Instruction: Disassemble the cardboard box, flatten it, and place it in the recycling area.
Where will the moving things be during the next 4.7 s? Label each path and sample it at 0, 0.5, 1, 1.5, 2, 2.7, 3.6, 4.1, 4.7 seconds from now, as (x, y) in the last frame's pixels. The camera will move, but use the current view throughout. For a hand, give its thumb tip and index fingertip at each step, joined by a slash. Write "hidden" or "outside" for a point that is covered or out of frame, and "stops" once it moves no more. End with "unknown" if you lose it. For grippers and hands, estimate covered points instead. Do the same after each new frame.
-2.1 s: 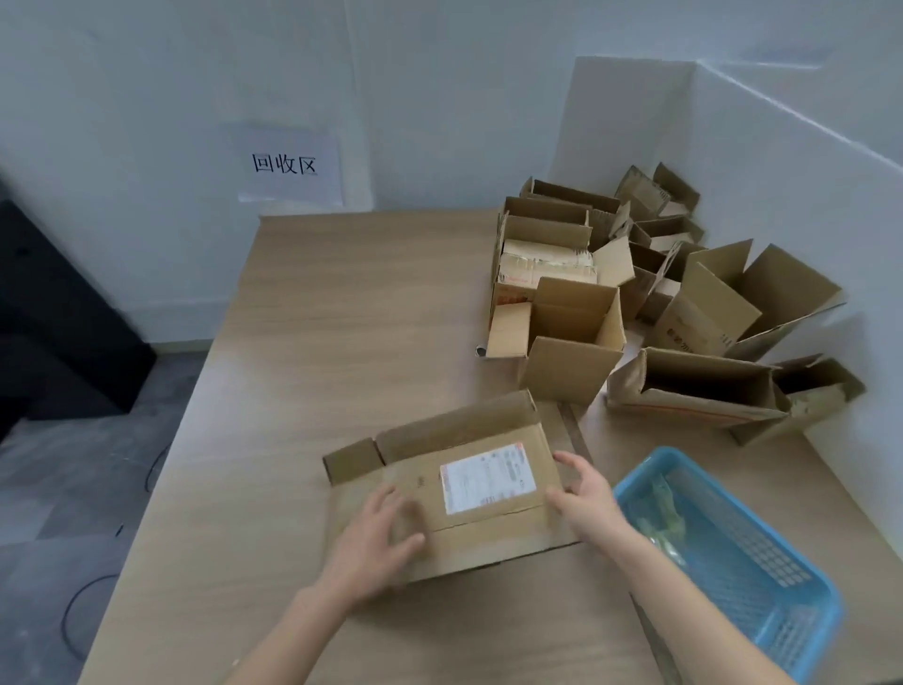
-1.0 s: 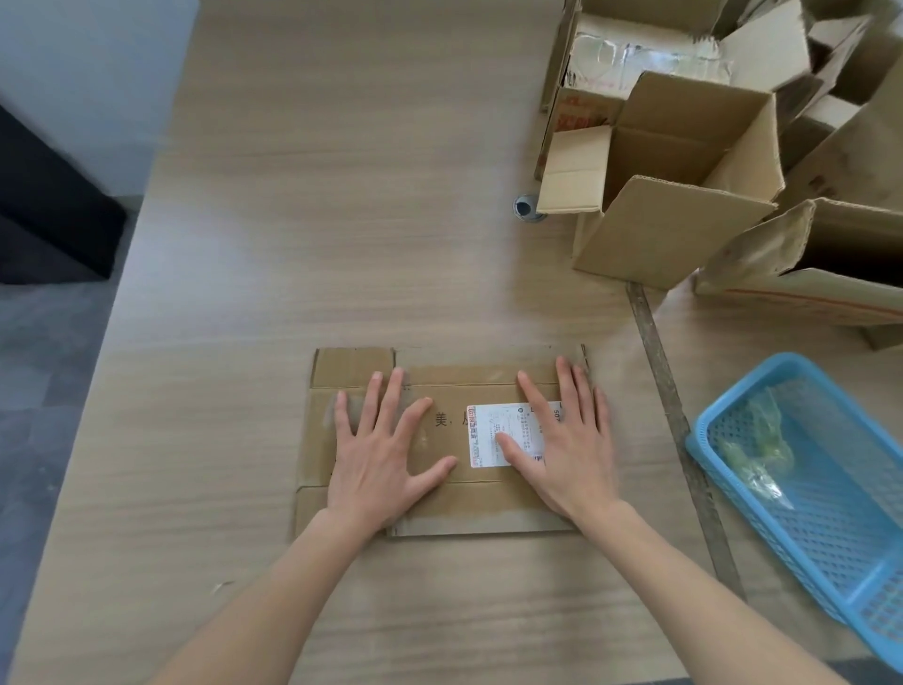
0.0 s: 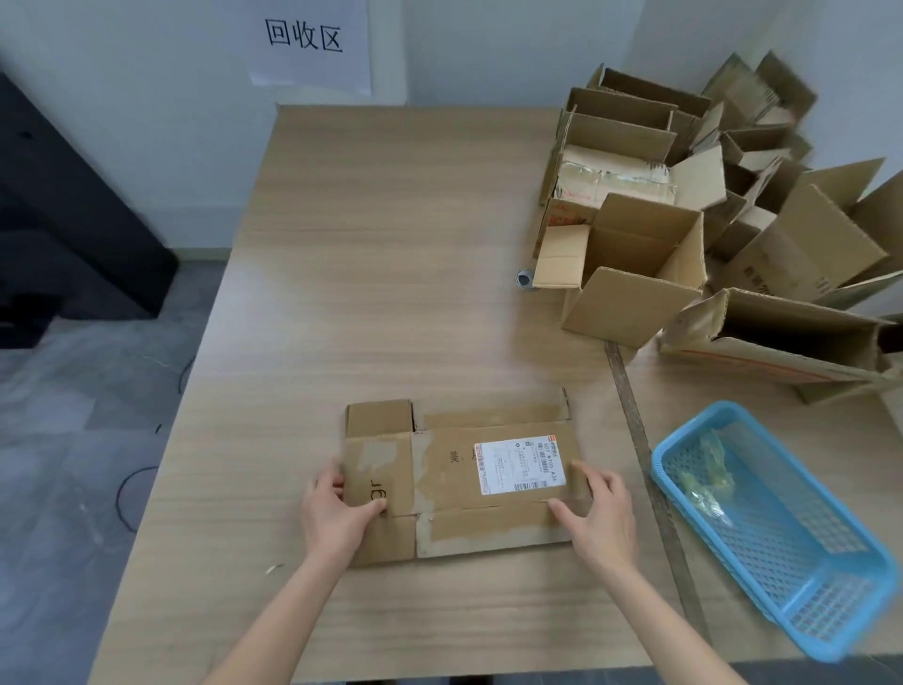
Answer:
brown cardboard box with white shipping label: (460, 477) (425, 455) (305, 447) (336, 442) (295, 438) outside outside outside (254, 66)
left hand: (387, 504)/(337, 458) (340, 504)/(311, 451) (233, 502)/(201, 456) (286, 488)/(233, 441) (240, 498)/(170, 442) outside outside outside (229, 97)/(226, 79)
right hand: (549, 505)/(573, 467) (514, 468)/(543, 419) (394, 447)/(439, 407) (387, 468)/(452, 401) (370, 457)/(427, 385) outside outside (166, 6)/outside (327, 117)/(367, 96)

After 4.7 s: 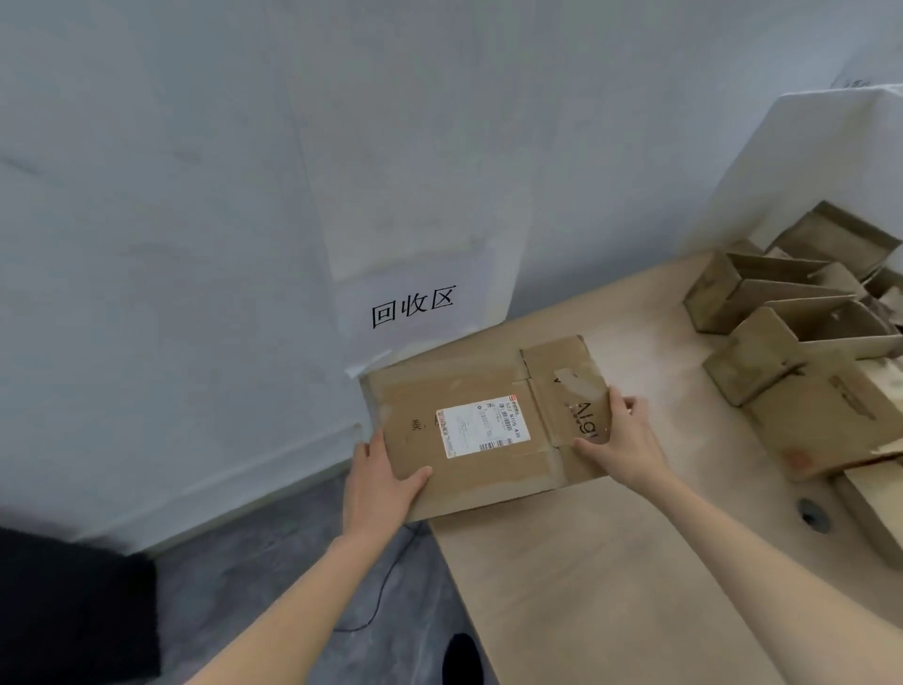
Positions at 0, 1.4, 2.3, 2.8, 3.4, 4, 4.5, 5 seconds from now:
brown cardboard box with white shipping label: (494, 429) (467, 393) (478, 379) stops
left hand: (432, 465)/(390, 425) (555, 412)/(526, 353) unknown
right hand: (574, 441)/(605, 394) (630, 393)/(656, 342) unknown

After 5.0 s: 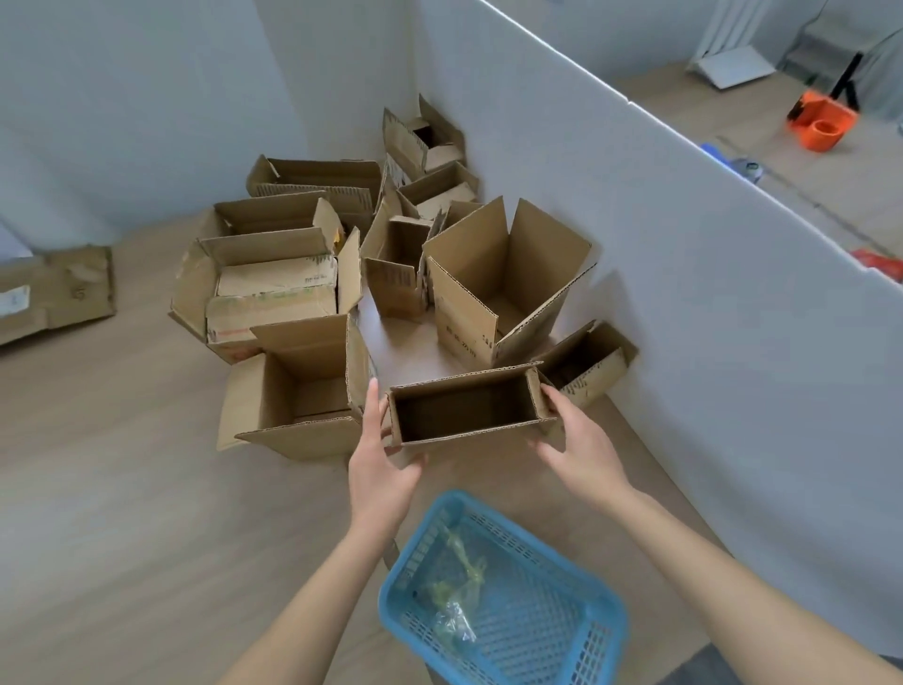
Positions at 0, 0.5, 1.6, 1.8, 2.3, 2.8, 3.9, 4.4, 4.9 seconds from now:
narrow cardboard box with red printing: (468, 410) (463, 422) (122, 624) (124, 651) outside outside outside outside outside
left hand: (426, 457)/(378, 383) (419, 475)/(373, 411) outside outside outside outside outside outside outside
right hand: (531, 443)/(545, 385) (528, 436)/(532, 390) outside/(271, 580) outside/(277, 596) outside/(276, 636) outside/(314, 663) outside outside outside

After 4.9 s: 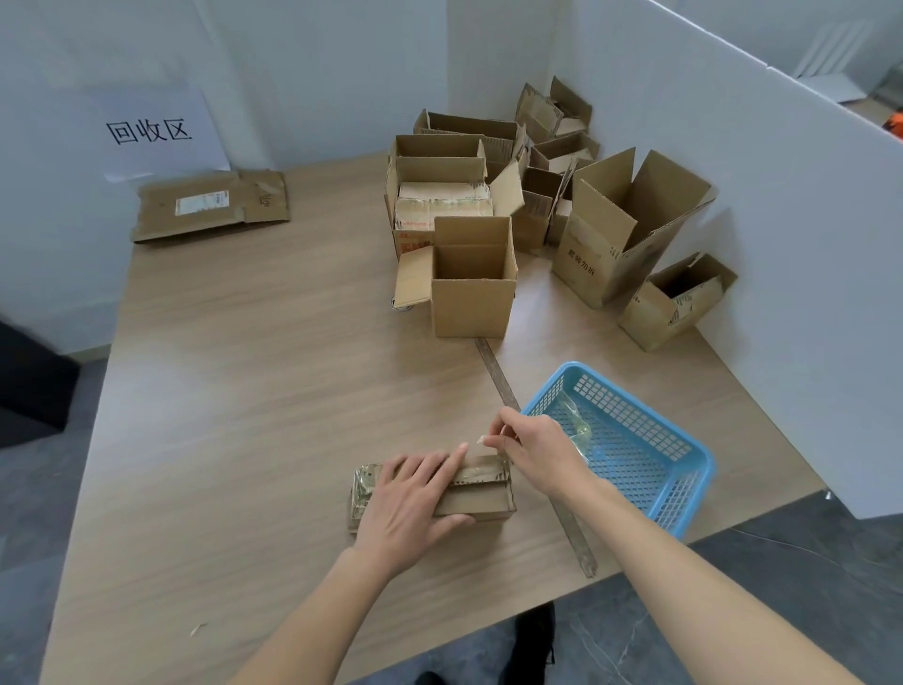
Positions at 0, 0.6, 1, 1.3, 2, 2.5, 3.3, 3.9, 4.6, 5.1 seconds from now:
narrow cardboard box with red printing: (432, 491) (435, 487) (431, 477) (449, 471) (473, 476) (468, 465) (428, 458) (404, 459) (404, 466) (406, 470)
strip of clear packing tape: (483, 455) (476, 465) (443, 467) (456, 471) (461, 419) (470, 415) (550, 384) (537, 446) stops
left hand: (474, 516)/(461, 445) (479, 473)/(414, 421) (470, 476)/(366, 463) (468, 491)/(393, 427) (458, 488)/(459, 412) (449, 459)/(455, 418) (380, 473)/(403, 425) (454, 460)/(447, 397) (446, 464)/(443, 413) (448, 464)/(441, 414)
right hand: (485, 437)/(498, 440) (503, 465)/(496, 462) (505, 472)/(497, 466) (500, 478)/(492, 480) (477, 392)/(466, 392) (472, 445)/(491, 430) (578, 385)/(583, 364) (462, 472)/(438, 441) (475, 447)/(468, 453) (466, 439)/(457, 438)

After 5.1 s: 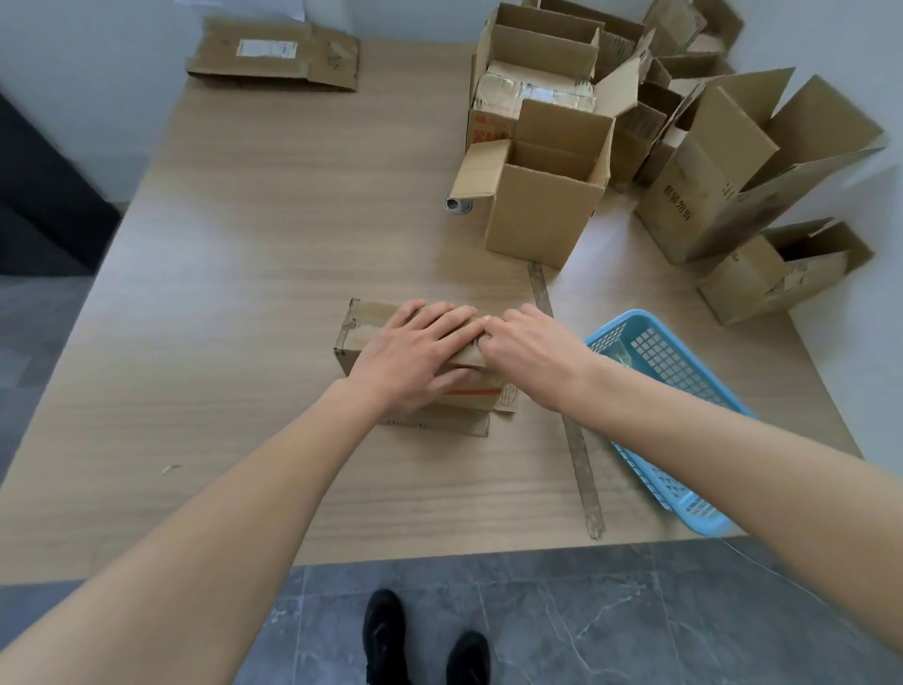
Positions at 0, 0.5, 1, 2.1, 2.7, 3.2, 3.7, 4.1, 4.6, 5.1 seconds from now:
strip of clear packing tape: (589, 365) (589, 365) (589, 365) (589, 365) (589, 365) (561, 333) (544, 302) (573, 256) (651, 404) (641, 363)
right hand: (501, 344)/(490, 343) (524, 365)/(514, 378) (495, 391)/(521, 405) (515, 384)/(518, 383) (515, 391)/(514, 391) (572, 328)/(571, 328) (529, 343)/(525, 337) (605, 287)/(604, 288) (638, 431)/(644, 449) (650, 388)/(644, 374)

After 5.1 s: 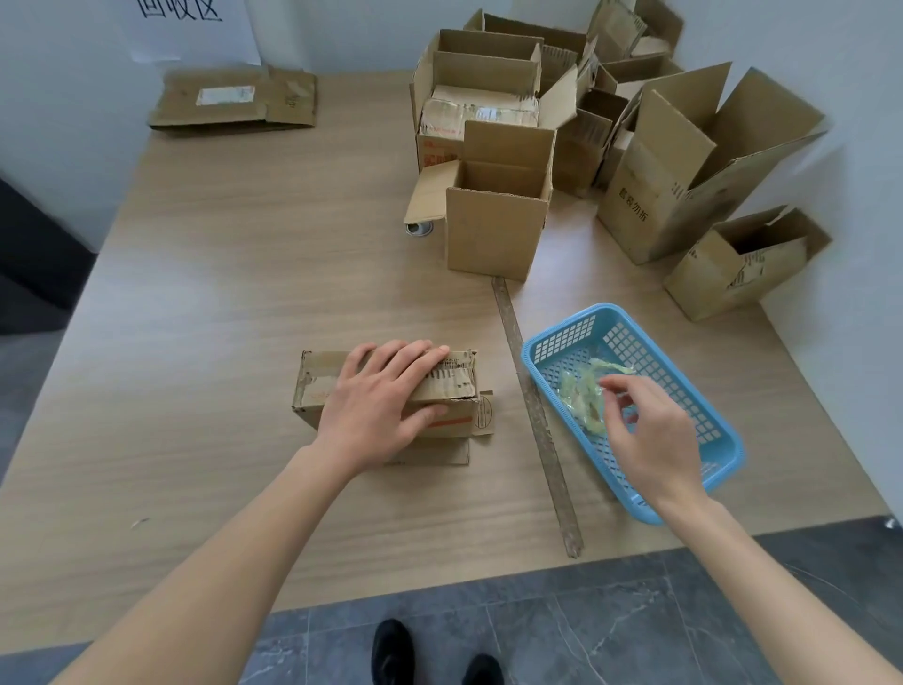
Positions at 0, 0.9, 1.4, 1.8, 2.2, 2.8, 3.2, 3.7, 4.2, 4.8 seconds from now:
narrow cardboard box with red printing: (389, 401) (396, 413) (387, 351) (403, 430) (405, 431) (370, 361) (378, 376) (390, 362) (389, 396) (389, 426)
left hand: (441, 405)/(439, 346) (374, 405)/(348, 352) (277, 370)/(300, 318) (354, 468)/(338, 417) (353, 426)/(322, 391) (247, 328)/(292, 357) (299, 355)/(267, 356) (288, 346)/(285, 320) (313, 412)/(310, 418) (378, 455)/(350, 434)
right hand: (608, 398)/(600, 385) (431, 395)/(467, 380) (494, 315)/(464, 296) (463, 443)/(481, 393) (457, 406)/(469, 388) (466, 291)/(457, 330) (452, 358)/(464, 353) (432, 389)/(472, 335) (464, 400)/(473, 381) (425, 430)/(446, 408)

